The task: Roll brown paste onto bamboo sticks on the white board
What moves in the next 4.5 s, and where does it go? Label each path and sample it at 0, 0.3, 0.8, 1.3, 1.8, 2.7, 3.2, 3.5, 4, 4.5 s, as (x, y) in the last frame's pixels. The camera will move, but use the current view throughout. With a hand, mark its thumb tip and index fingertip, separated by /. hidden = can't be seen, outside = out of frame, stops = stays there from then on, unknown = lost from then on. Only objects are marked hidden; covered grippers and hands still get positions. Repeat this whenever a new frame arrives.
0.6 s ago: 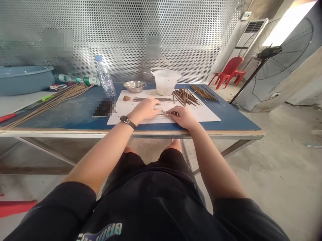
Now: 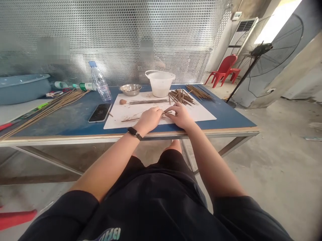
paste-coated bamboo stick: (138, 119) (138, 119) (139, 119) (139, 120) (139, 119) (138, 119) (139, 119) (139, 120) (138, 120) (130, 107)
left hand: (161, 115)/(161, 117) (163, 115)/(162, 117) (163, 115)/(163, 116) (162, 115)/(162, 117) (162, 115)/(163, 117) (162, 115)/(163, 116) (165, 115)/(163, 116) (165, 114)/(163, 116) (163, 115)/(163, 115) (154, 106)/(153, 110)
right hand: (165, 114)/(163, 113) (165, 114)/(164, 114) (165, 112)/(165, 114) (166, 113)/(164, 113) (168, 113)/(167, 114) (173, 108)/(172, 109) (165, 113)/(168, 116) (165, 112)/(167, 115) (177, 101)/(178, 107) (162, 101)/(162, 104)

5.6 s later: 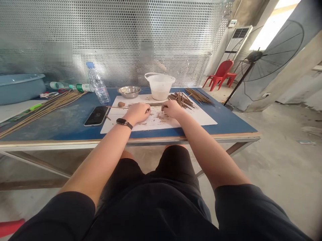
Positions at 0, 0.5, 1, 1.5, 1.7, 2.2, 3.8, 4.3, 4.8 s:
paste-coated bamboo stick: (129, 108) (130, 104) (131, 105) (139, 92) (138, 92) (139, 94) (152, 101) stops
left hand: (149, 111)/(148, 114) (150, 111)/(148, 114) (150, 112)/(149, 115) (135, 91)/(133, 93) (138, 93)/(135, 97) (141, 91)/(137, 96) (140, 94)/(140, 98) (140, 94)/(139, 99) unknown
right hand: (166, 110)/(161, 112) (163, 106)/(162, 108) (156, 112)/(155, 115) (159, 107)/(159, 110) (159, 107)/(160, 109) (159, 108)/(159, 110) (168, 100)/(167, 100) (171, 104)/(173, 103) (161, 102)/(166, 110)

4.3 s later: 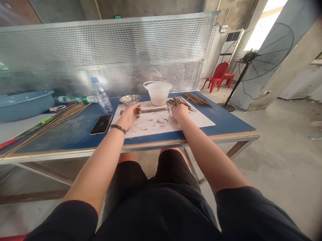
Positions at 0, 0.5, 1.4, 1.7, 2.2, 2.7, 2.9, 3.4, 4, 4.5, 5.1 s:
large brown paste lump: (123, 112) (123, 112) (131, 107) (132, 108) (132, 109) (132, 110) (132, 109) (132, 109) (120, 109) stops
small brown paste piece: hidden hidden hidden hidden (141, 110) (143, 110) (142, 112) (150, 104) (147, 113) (150, 114) (154, 121)
right hand: (170, 109)/(172, 108) (160, 108)/(165, 115) (137, 106)/(139, 107) (137, 108)/(141, 109) (141, 104)/(144, 107) (142, 105)/(142, 108) (138, 107)/(139, 111) (147, 103)/(147, 106) (144, 116)/(145, 118) (146, 119)/(147, 114) (154, 123)/(153, 124)

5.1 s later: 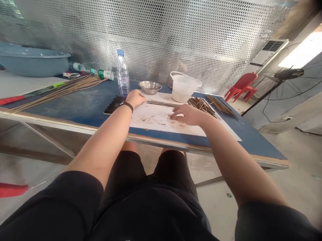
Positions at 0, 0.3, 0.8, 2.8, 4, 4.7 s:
large brown paste lump: (141, 95) (142, 95) (142, 96) (139, 93) (156, 99) (158, 99)
left hand: (145, 102)/(144, 102) (145, 103)/(144, 102) (145, 103)/(144, 101) (142, 101)/(140, 97) (162, 108)/(161, 100) (163, 107)/(161, 102)
right hand: (172, 118)/(170, 119) (176, 127)/(170, 124) (174, 128)/(169, 124) (132, 115)/(142, 105) (167, 100)/(165, 103) (164, 102)/(163, 105)

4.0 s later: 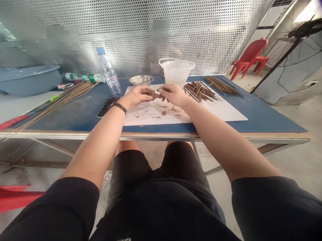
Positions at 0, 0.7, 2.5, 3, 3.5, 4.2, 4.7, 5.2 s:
large brown paste lump: (147, 92) (150, 92) (132, 86) (133, 86) (134, 88) (135, 90) (137, 91) (133, 87)
small brown paste piece: (164, 113) (164, 113) (158, 104) hidden hidden hidden hidden hidden
left hand: (155, 101)/(153, 93) (155, 99)/(153, 95) (139, 93)/(134, 88) (139, 90)/(135, 86) unknown
right hand: (159, 91)/(158, 95) (156, 94)/(156, 98) (156, 107)/(155, 106) (138, 114)/(144, 106) (151, 103)/(157, 95) (133, 106)/(143, 97) (149, 123)/(153, 108) (136, 106)/(147, 95)

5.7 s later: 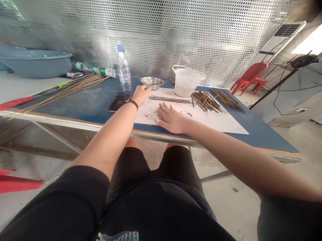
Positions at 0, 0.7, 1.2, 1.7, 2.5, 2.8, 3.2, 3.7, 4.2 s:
large brown paste lump: (147, 88) (141, 93) stops
small brown paste piece: hidden (166, 112) (161, 98) (157, 97) (157, 98) (157, 98) (162, 103) stops
thin bare bamboo stick: hidden hidden hidden (164, 98) (168, 98) (169, 90) (170, 90) (169, 93) (168, 97)
left hand: (150, 87)/(148, 93) (163, 102)/(160, 100) (165, 101)/(164, 103) (164, 102)/(160, 102) (161, 103)/(163, 101) (162, 104)/(163, 101) (165, 109)/(166, 106) (164, 112)/(167, 108) (165, 112)/(165, 109)
right hand: (153, 121)/(157, 110) (181, 98)/(181, 104) (195, 107)/(195, 108) (171, 99)/(168, 98) (175, 97)/(171, 97) (174, 86)/(173, 86) (171, 72)/(172, 77) (171, 77)/(172, 80) (168, 84)/(170, 86)

